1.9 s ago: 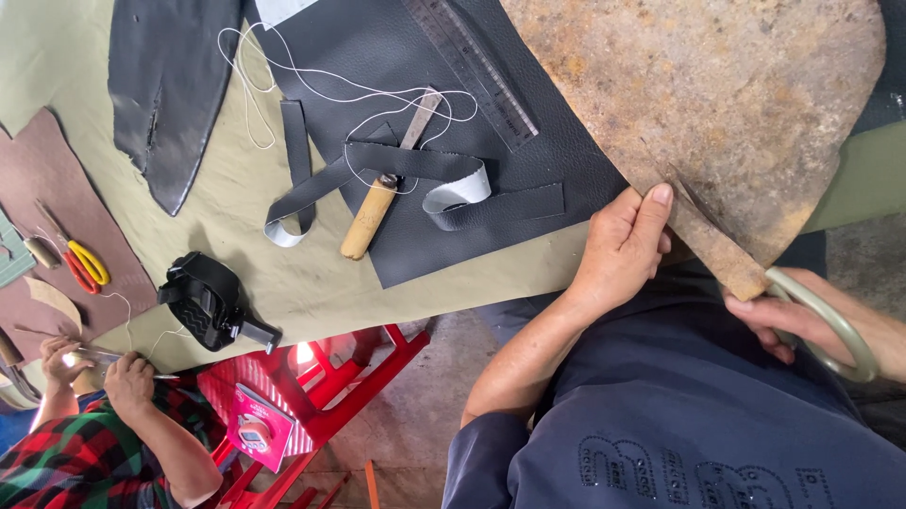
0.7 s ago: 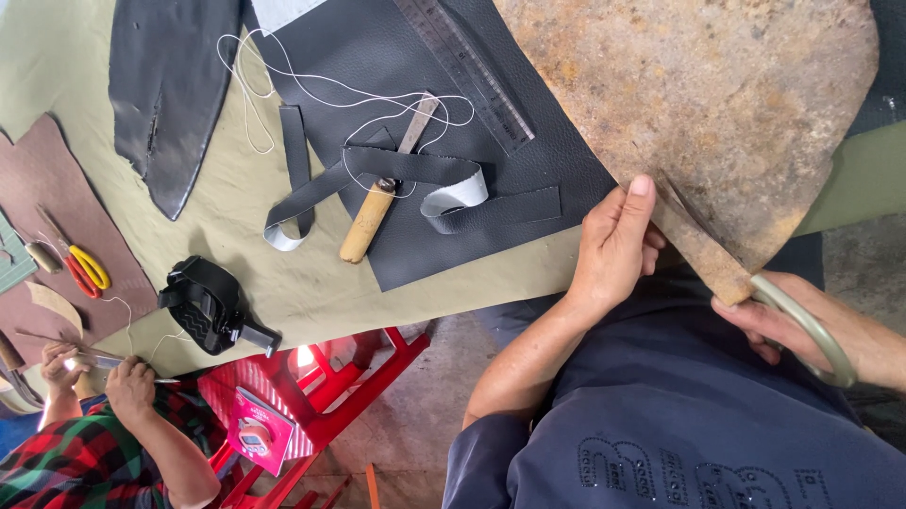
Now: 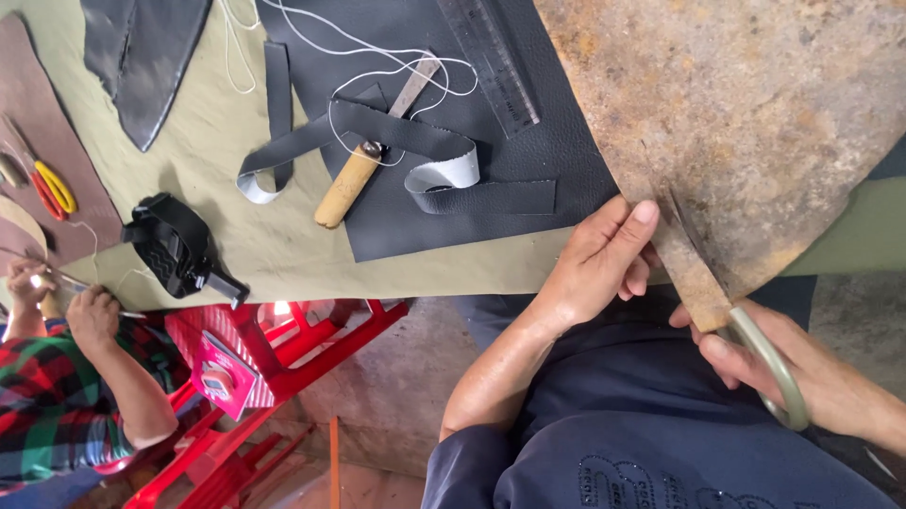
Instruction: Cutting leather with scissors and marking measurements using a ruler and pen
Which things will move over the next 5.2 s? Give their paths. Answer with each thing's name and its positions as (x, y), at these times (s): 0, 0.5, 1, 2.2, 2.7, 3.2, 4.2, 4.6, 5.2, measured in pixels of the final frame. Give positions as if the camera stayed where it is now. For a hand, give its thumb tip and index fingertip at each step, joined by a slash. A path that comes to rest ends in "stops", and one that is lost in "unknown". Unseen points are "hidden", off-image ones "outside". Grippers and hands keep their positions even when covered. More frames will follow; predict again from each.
mottled tan leather sheet: (736, 106) (696, 120) (699, 122) (684, 130) (678, 132) (694, 125) (711, 64) (716, 51) outside
large metal scissors: (733, 311) (764, 306) (761, 320) (738, 337) (743, 332) (854, 222) (755, 159) (758, 150) outside
left hand: (649, 208)/(647, 239) (650, 219)/(649, 248) (653, 217)/(648, 245) (613, 218)/(609, 246) (608, 214)/(597, 251) (635, 226)/(628, 264) (586, 138)/(584, 146) (612, 156)/(598, 118) (588, 125)/(586, 106)
right hand: (702, 339)/(674, 328) (719, 336)/(743, 354) (719, 343)/(768, 368) (770, 380)/(720, 385) (765, 339)/(740, 390) (804, 267)/(802, 265) (710, 189)/(723, 206) (716, 189)/(738, 206) outside/(855, 95)

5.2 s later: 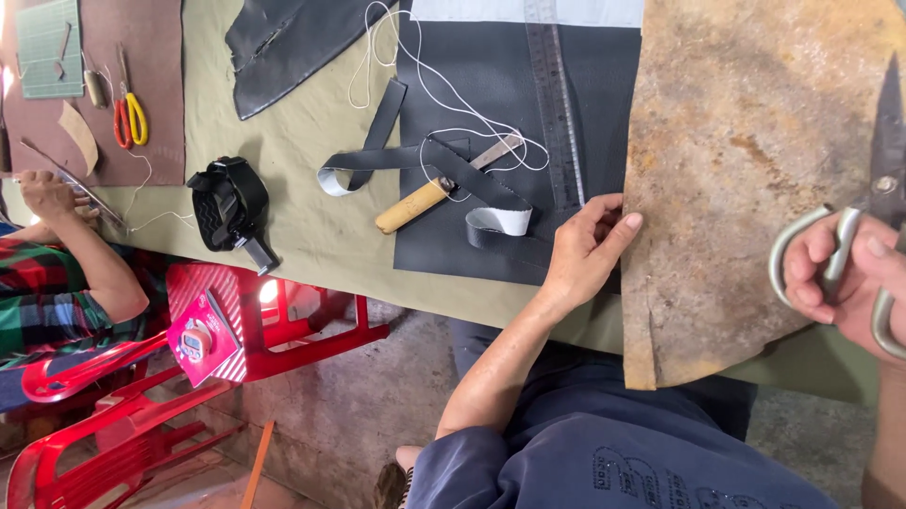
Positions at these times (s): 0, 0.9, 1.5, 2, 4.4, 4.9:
mottled tan leather sheet: (757, 163) (746, 171) (745, 215) (736, 231) (711, 254) (711, 254)
large metal scissors: (875, 212) (850, 260) (731, 399) (730, 412) hidden hidden
clear plastic ruler: (556, 102) (556, 102) (556, 102) (556, 102) (567, 121) (546, 187)
left hand: (635, 220)/(633, 206) (625, 199)/(632, 185) (654, 285)/(648, 312) (659, 296)/(645, 321) (547, 53)/(545, 32) (556, 174)/(570, 155)
right hand: (859, 244)/(817, 257) (873, 242)/(840, 272) (739, 407)/(704, 445) (741, 423)/(706, 459) unknown

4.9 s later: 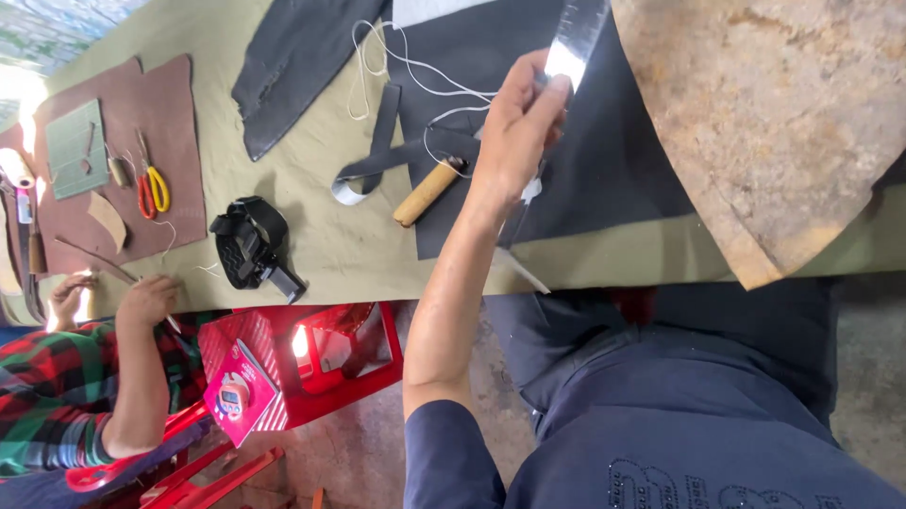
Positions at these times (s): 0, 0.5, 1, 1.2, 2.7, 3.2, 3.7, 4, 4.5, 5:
clear plastic ruler: (555, 92) (587, 233) (576, 233) (564, 222) (547, 232) (540, 232) (525, 153) (528, 136) (527, 130) (519, 135)
blue and white pen: hidden (791, 231) (719, 283) (719, 287) (738, 291) (735, 284) (772, 192) (796, 131) (734, 140) (722, 147)
left hand: (561, 80)/(570, 67) (590, 231)/(597, 208) (589, 236)/(595, 214) (579, 234)/(587, 214) (579, 233)/(584, 217) (578, 234)/(582, 217) (558, 160)/(565, 143) (561, 149)/(568, 131) (558, 153)/(565, 138) (558, 153)/(562, 140)

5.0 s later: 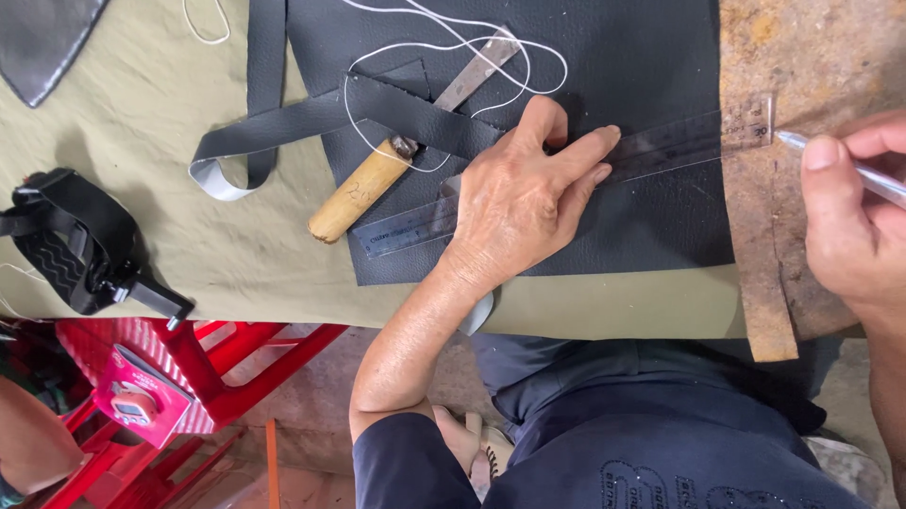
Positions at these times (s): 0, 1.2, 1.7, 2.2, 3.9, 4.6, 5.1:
mottled tan leather sheet: (807, 141) (807, 141) (807, 141) (886, 111) (826, 181) stops
clear plastic ruler: (569, 175) (563, 181) (563, 181) (570, 183) (598, 246) (588, 242) (595, 238)
blue and white pen: (852, 167) (846, 175) (866, 181) outside outside outside outside
left hand: (601, 162)/(608, 136) (597, 165)/(602, 146) (601, 168)/(608, 144) (586, 158)/(592, 138) (625, 233)/(627, 210) (611, 226)/(614, 206) (613, 221)/(615, 199)
right hand: (827, 144)/(844, 145) (813, 147)/(840, 149) (834, 140)/(849, 150) (889, 273)/outside outside (875, 206)/(827, 180) (868, 204)/(836, 185)

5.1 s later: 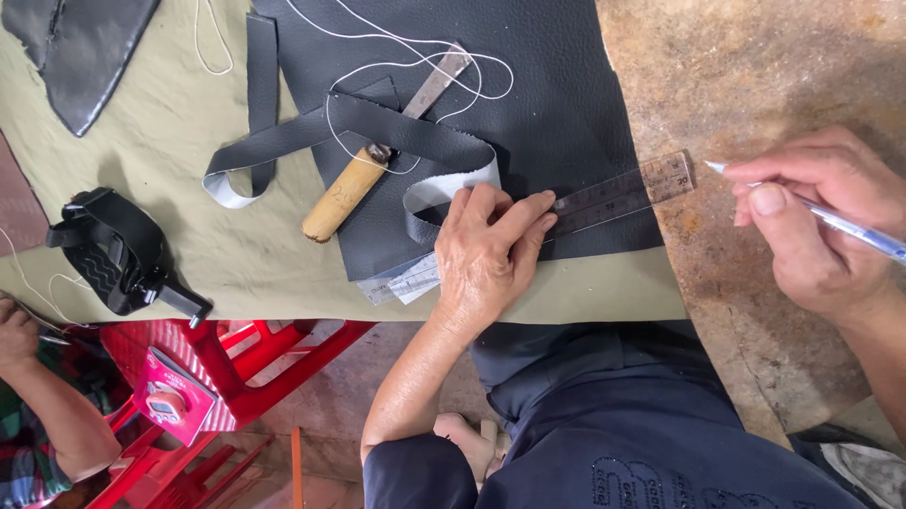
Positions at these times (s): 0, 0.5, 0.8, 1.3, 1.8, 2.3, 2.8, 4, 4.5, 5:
clear plastic ruler: (534, 229) (533, 231) (530, 234) (522, 235) (520, 236) (524, 239) (525, 242) (523, 250) (520, 251) (513, 249)
blue and white pen: (814, 211) (820, 214) (805, 244) (790, 265) (780, 262) (792, 269) (828, 223) (806, 195) (822, 198) (845, 285)
left hand: (548, 213)/(548, 193) (549, 213)/(552, 196) (547, 213)/(548, 198) (545, 214)/(548, 204) (546, 217)/(546, 206) (547, 218)/(547, 208) (544, 226)/(538, 215) (553, 237)/(533, 230) (551, 238)/(532, 233) (532, 226)/(520, 230)
right hand: (756, 184)/(735, 169) (759, 185)/(743, 178) (732, 190)/(748, 194) (718, 197)/(731, 206) (712, 200)/(728, 202) (719, 203)/(731, 213) (777, 172)/(779, 187) (727, 160)/(739, 168) (748, 161)/(751, 172) (753, 245)/(730, 223)

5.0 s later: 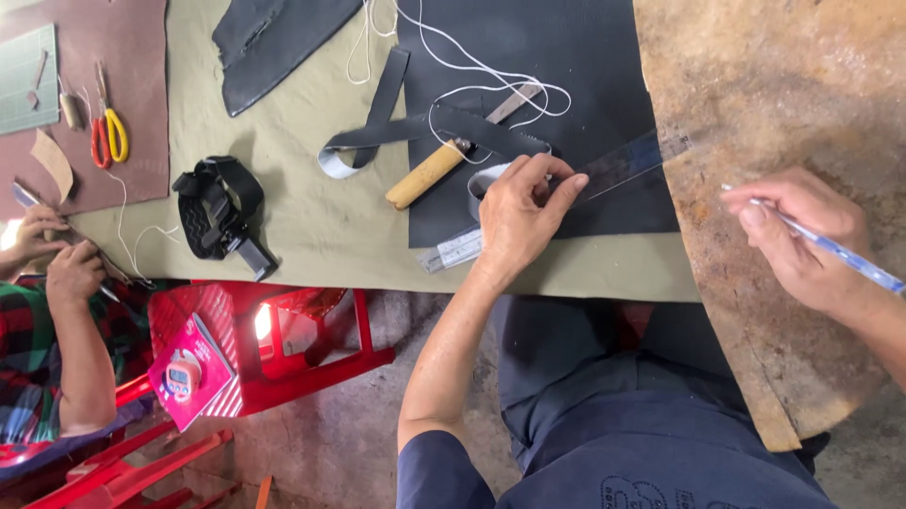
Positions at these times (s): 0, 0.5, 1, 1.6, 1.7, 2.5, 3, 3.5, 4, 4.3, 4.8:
clear plastic ruler: (563, 198) (551, 120) (549, 119) (551, 110) (549, 111) (548, 115) (548, 117) stops
blue and white pen: (817, 239) (821, 169) (777, 75) (764, 79) (764, 79) (758, 79) (757, 85) (750, 100) (745, 107) stops
left hand: (581, 178)/(571, 185) (581, 102)/(562, 111) (591, 100)/(605, 70) (597, 101)/(602, 66) (595, 101)/(601, 67) (592, 105)/(597, 70) stops
right hand: (746, 208)/(729, 200) (769, 160)/(746, 154) (725, 61)/(729, 61) (702, 67)/(708, 67) (701, 67)/(707, 67) (699, 70)/(707, 69) (697, 71)/(704, 69) (690, 74)/(692, 83) (687, 81)/(690, 93) stops

